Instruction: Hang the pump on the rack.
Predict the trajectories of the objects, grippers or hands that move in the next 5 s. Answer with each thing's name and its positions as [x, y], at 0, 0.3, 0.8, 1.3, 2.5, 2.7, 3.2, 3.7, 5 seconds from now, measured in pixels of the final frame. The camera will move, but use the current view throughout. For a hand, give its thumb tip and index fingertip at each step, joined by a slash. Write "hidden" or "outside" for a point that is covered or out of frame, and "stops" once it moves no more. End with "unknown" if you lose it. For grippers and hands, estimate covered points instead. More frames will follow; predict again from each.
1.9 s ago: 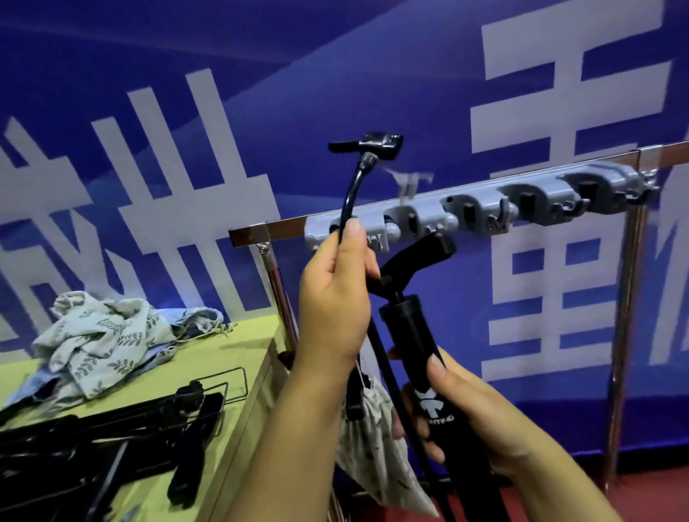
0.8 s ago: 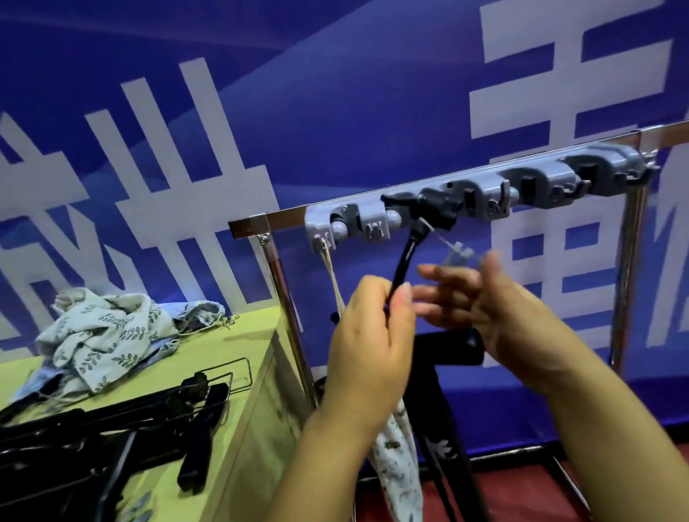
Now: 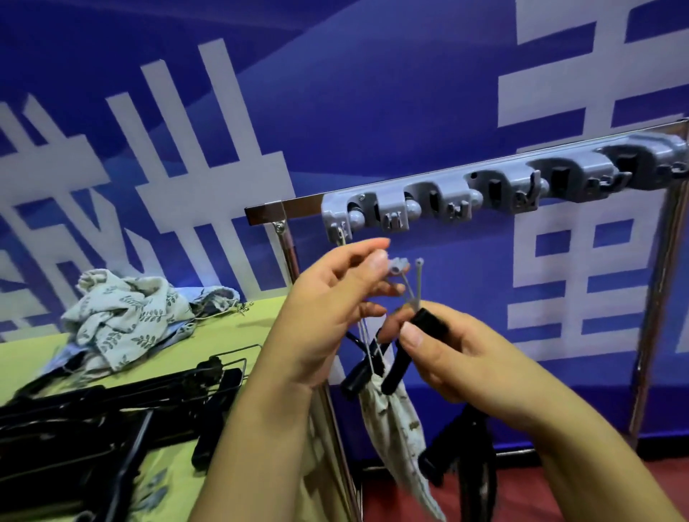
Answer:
black bicycle pump: [472, 457] [446, 469] [421, 467] [382, 395] [363, 386] [369, 399] [387, 466] [380, 501] [344, 509]
small metal inflation needle: hidden hidden hidden hidden hidden hidden [257, 411] [273, 429] [274, 409]
left hand: [394, 256]/[395, 247] [392, 293]/[403, 288] [334, 333]/[337, 346] [221, 311]/[227, 316] [231, 290]/[232, 294] [215, 274]/[218, 279] [285, 451]/[276, 398] [282, 444]/[287, 413] [248, 422]/[267, 417]
right hand: [400, 324]/[383, 338] [393, 320]/[363, 348] [351, 340]/[349, 351] [335, 312]/[339, 326] [331, 331]/[327, 332] [336, 335]/[331, 338] [316, 367]/[319, 375] [305, 393]/[299, 399] [297, 423]/[281, 414]

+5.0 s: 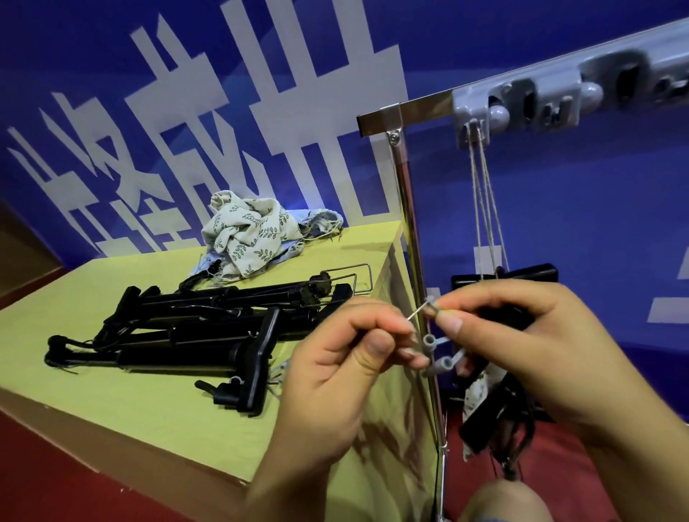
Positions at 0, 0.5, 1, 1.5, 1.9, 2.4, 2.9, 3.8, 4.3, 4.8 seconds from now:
black bicycle pump: [506, 425] [508, 432] [509, 435] [567, 427] [584, 408] [530, 314] [462, 252] [487, 207] outside outside
white leaf-print drawstring bag: [248, 226] [248, 226] [248, 226] [248, 226] [248, 226] [248, 226] [250, 222] [346, 205] [616, 159] [609, 195]
small metal inflation needle: [417, 312] [403, 333] [416, 326] hidden hidden hidden hidden hidden hidden hidden
left hand: [390, 320]/[408, 319] [411, 340]/[413, 318] [419, 331]/[418, 318] [569, 335]/[549, 321] [548, 238]/[556, 274] [426, 98]/[445, 160] [273, 246]/[261, 214] unknown
right hand: [444, 329]/[426, 317] [416, 342]/[407, 327] [414, 343]/[408, 338] [519, 147]/[491, 177] outside/[629, 220] [487, 320]/[485, 293] [426, 251]/[431, 240] [459, 232]/[441, 197] outside outside

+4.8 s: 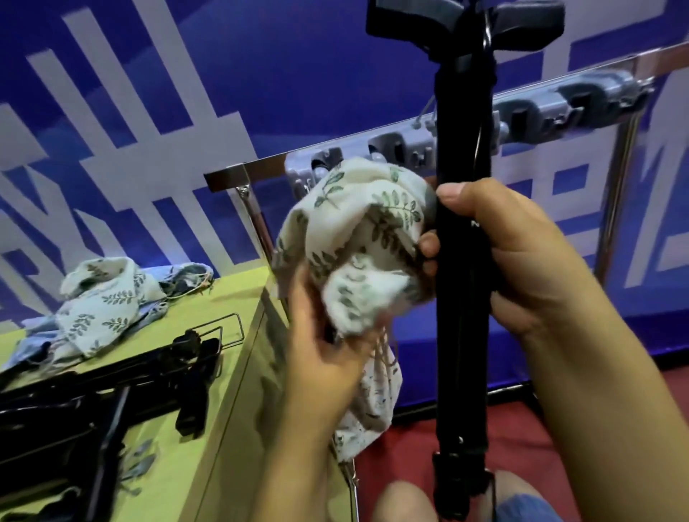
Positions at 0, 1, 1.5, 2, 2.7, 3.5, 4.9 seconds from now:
black bicycle pump: [463, 264] [446, 291] [471, 278] [476, 249] [484, 207] [506, 207] [480, 309]
white leaf-print drawstring bag: [361, 242] [424, 390] [425, 386] [442, 408] [463, 434] [417, 436] [451, 391]
left hand: [400, 308]/[330, 253] [366, 232]/[373, 241] [394, 298]/[373, 308] unknown
right hand: [440, 195]/[418, 195] [413, 320]/[402, 301] [440, 272]/[421, 270] unknown

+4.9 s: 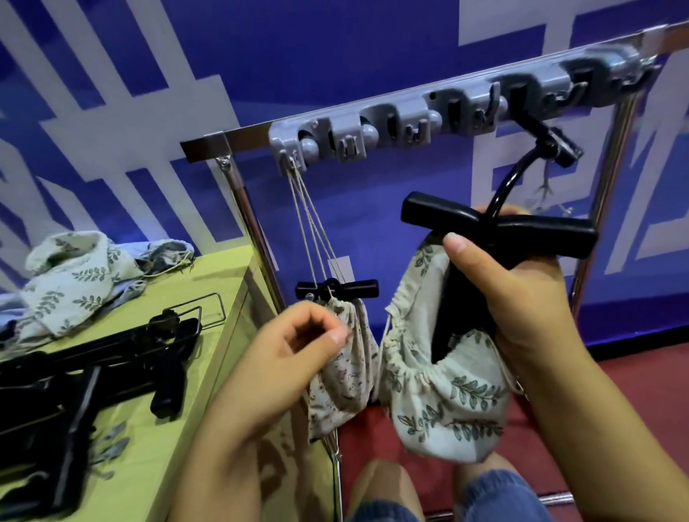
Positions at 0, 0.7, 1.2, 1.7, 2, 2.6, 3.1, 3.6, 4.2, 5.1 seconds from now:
black bicycle pump: [472, 291] [484, 305] [398, 300] [361, 291] [365, 299] [388, 301] [425, 272] [419, 287] [385, 300] [391, 271]
white leaf-print drawstring bag: [444, 377] [456, 365] [445, 386] [419, 366] [411, 371] [424, 388] [453, 361] [442, 377] hidden [375, 238]
left hand: [352, 333]/[351, 333] [339, 292]/[354, 270] [418, 309]/[411, 298] [381, 298]/[370, 281] [378, 322]/[336, 276] [253, 293]/[277, 266] [201, 279]/[173, 264] [175, 299]/[181, 282] [393, 147]/[392, 99] [344, 145]/[351, 149]
right hand: [452, 240]/[463, 220] [451, 264]/[463, 243] [437, 296]/[425, 271] [450, 322]/[451, 331] [505, 242]/[499, 259] [531, 210]/[524, 180] [617, 190]/[571, 193] [631, 211]/[569, 219] [374, 124]/[349, 150] [326, 100]/[341, 118]

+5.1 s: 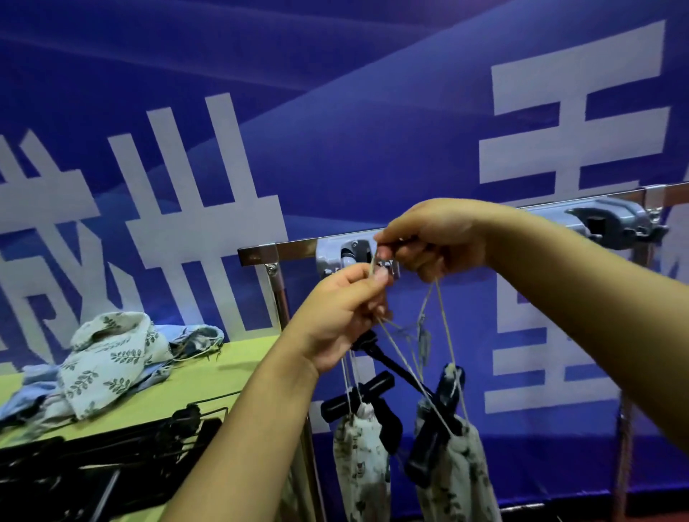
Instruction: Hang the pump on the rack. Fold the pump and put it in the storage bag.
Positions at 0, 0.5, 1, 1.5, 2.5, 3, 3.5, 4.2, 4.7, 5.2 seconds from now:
black bicycle pump: [436, 425] [427, 413] [409, 409] stops
black bicycle pump: [48, 511] [48, 511] [48, 511] outside outside outside [12, 322] [105, 162] [383, 259] [439, 261]
white leaf-print drawstring bag: [458, 479] [437, 471] [425, 478] stops
left hand: [385, 276]/[392, 282] [380, 286]/[390, 306] [268, 423]/[279, 430] outside outside outside [22, 413]/[30, 423] [151, 303]/[161, 324] [138, 152]/[199, 135] outside/[291, 5]
right hand: [372, 239]/[385, 256] [389, 250]/[398, 261] [406, 294]/[415, 292] outside [137, 415]/[133, 434] [168, 377]/[161, 389] [188, 377]/[178, 385] [344, 306]/[337, 314] [607, 355]/[587, 374] [574, 396]/[558, 401]

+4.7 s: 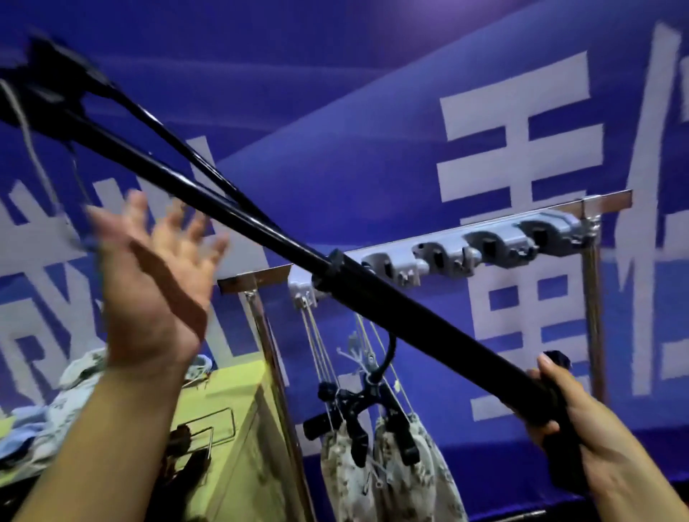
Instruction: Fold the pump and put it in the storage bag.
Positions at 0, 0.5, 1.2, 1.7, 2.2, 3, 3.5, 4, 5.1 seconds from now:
black bicycle pump: [344, 280] [391, 281] [441, 322] [429, 302] [448, 297] [533, 306] [534, 329] [580, 374] outside
left hand: [108, 211]/[164, 188] [172, 78]/[234, 81] [345, 200]/[367, 185] [466, 311]/[443, 277] [464, 306]/[433, 304] [437, 396]/[450, 431] [442, 405]/[445, 439] [463, 455]/[468, 478] [493, 400]/[517, 459]
right hand: [536, 353]/[531, 372] [527, 394]/[515, 401] [506, 387]/[487, 395] [454, 408]/[437, 399] [424, 402]/[423, 379] [497, 350]/[481, 351] [485, 339]/[478, 362] [516, 343]/[517, 357] outside

